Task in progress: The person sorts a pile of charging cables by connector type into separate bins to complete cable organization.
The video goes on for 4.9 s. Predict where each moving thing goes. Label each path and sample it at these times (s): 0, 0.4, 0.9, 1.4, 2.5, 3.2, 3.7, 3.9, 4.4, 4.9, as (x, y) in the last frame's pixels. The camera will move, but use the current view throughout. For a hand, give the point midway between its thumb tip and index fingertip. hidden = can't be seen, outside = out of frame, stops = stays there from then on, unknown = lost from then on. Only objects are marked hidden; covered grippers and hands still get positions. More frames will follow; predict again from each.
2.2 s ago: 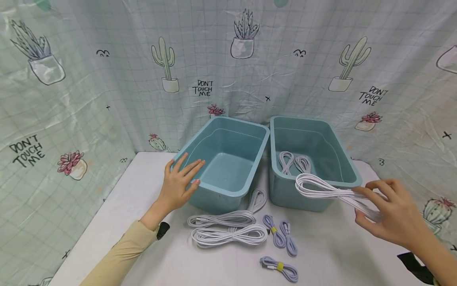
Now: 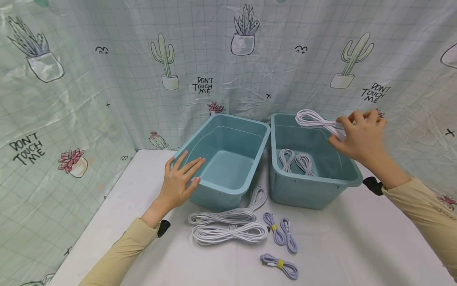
coiled white cable: (324, 124) (319, 121) (312, 122) (312, 121) (294, 165) stops
right hand: (337, 128) (328, 124) (320, 124) (319, 124) (315, 124) (318, 134) (320, 147) (318, 155) (305, 176) (284, 193)

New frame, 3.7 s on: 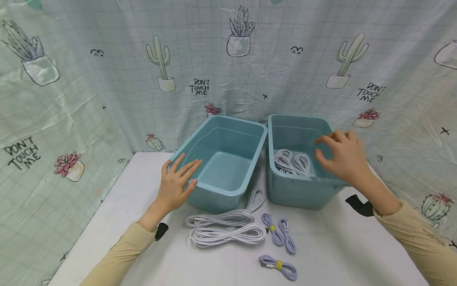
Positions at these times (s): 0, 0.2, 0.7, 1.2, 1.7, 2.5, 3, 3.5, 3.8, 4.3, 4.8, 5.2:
thick coiled white cable: (228, 234) (228, 234) (228, 234) (228, 234) (228, 234) (228, 234) (228, 234) (229, 236) (230, 238) (232, 238) (235, 238) (241, 235)
right hand: (316, 147) (314, 155) (302, 176) (281, 193) (258, 214) (243, 235) (239, 241) (239, 239) (241, 243) (241, 242) (243, 240) (249, 238)

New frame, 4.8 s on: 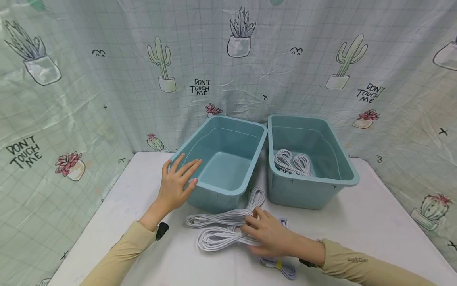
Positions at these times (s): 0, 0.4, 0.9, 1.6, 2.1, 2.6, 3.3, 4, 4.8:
thick coiled white cable: (235, 238) (241, 234) (252, 230) (278, 224) (296, 207) (313, 184) (323, 151) (324, 128) (318, 122)
right hand: (243, 240) (248, 237) (262, 234) (288, 229) (310, 215) (329, 193) (339, 160) (337, 133) (328, 125)

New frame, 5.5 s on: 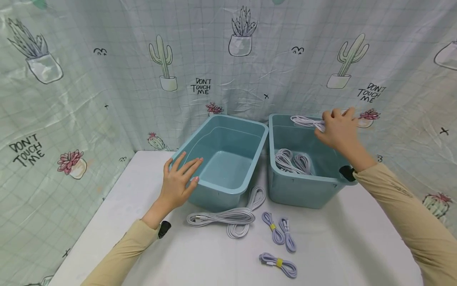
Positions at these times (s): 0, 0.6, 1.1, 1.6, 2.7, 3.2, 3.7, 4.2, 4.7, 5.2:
thick coiled white cable: (313, 123) (310, 124) (298, 163) stops
right hand: (322, 125) (317, 125) (314, 120) (318, 115) (297, 161) (272, 186) (250, 210) (240, 216) stops

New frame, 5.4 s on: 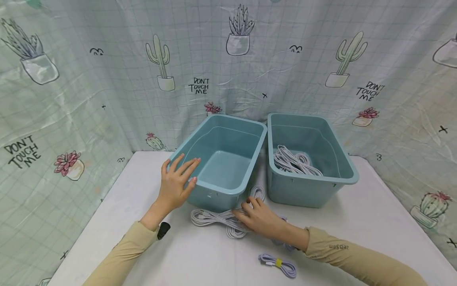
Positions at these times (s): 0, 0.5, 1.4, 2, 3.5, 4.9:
coiled white USB cable: (223, 218) (223, 218) (228, 220) (233, 224) (279, 211) (316, 143)
right hand: (233, 217) (234, 227) (236, 226) (240, 228) (291, 216) (333, 151)

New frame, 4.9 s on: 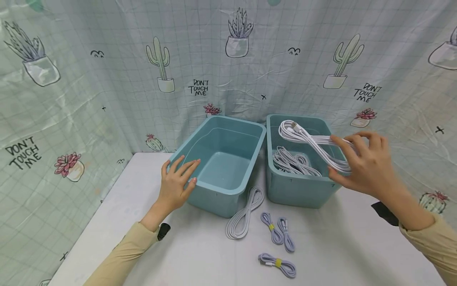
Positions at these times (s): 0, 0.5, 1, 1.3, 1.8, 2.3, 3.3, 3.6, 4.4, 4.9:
coiled white USB cable: (314, 143) (323, 128) (324, 123) (322, 123) (316, 125) (311, 124) (297, 157) stops
right hand: (331, 151) (338, 134) (338, 126) (334, 126) (324, 127) (317, 125) (313, 120) (312, 123) (296, 147) (270, 180)

